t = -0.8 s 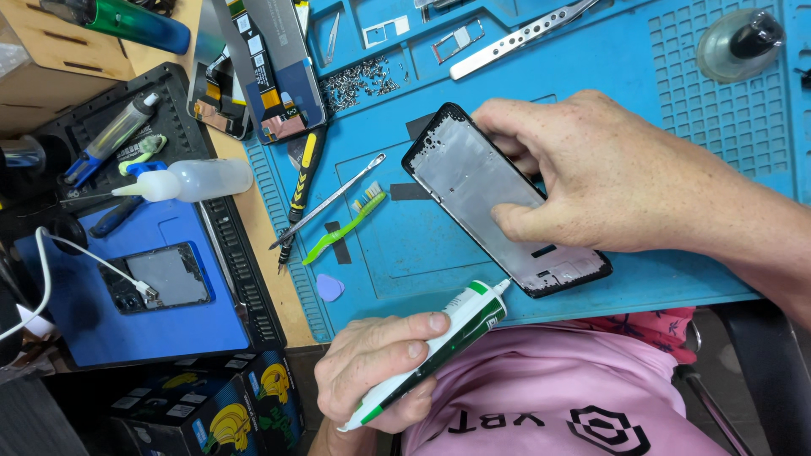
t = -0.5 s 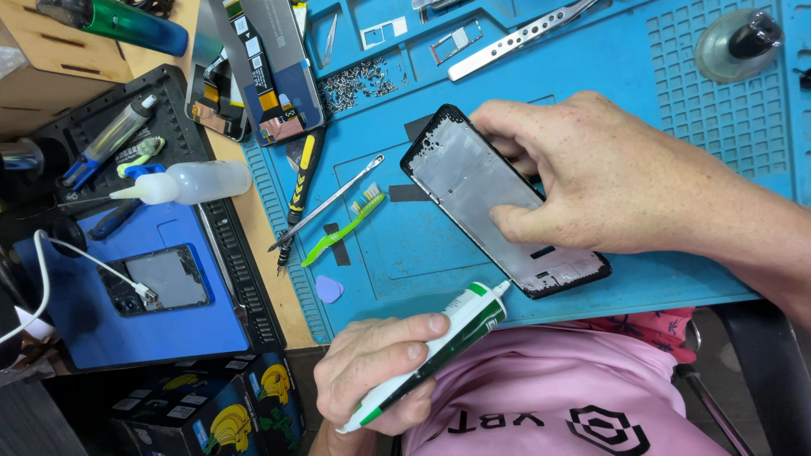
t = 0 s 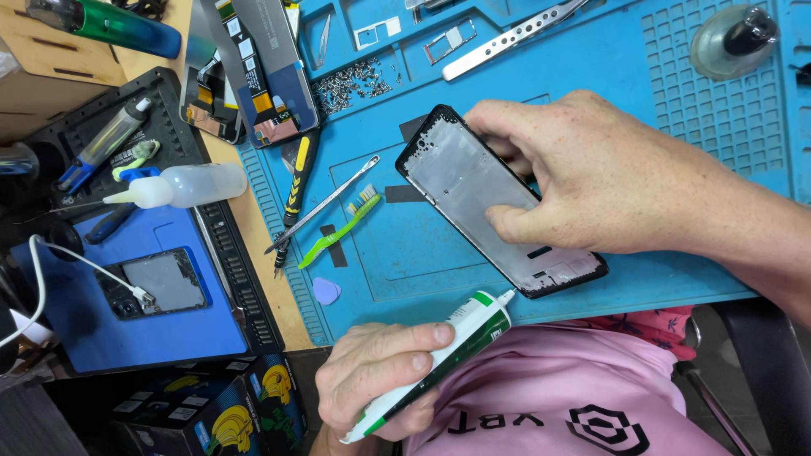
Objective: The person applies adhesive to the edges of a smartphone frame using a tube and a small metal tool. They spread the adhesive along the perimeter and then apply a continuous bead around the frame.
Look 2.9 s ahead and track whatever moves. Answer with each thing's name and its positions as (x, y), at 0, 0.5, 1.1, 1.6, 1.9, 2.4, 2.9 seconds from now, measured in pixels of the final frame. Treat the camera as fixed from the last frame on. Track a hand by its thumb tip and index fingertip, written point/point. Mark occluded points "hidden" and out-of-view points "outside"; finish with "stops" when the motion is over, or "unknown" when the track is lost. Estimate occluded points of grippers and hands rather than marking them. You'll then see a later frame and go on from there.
white and green adhesive tube: (435, 360) (440, 364) (407, 344) (418, 347) (416, 342) (410, 338) (405, 335)
left hand: (433, 383)/(429, 360) (433, 392)/(431, 366) (403, 375)/(389, 335) (418, 374)/(406, 344) (416, 369)/(402, 339) (412, 367)/(395, 334) (407, 365)/(390, 331)

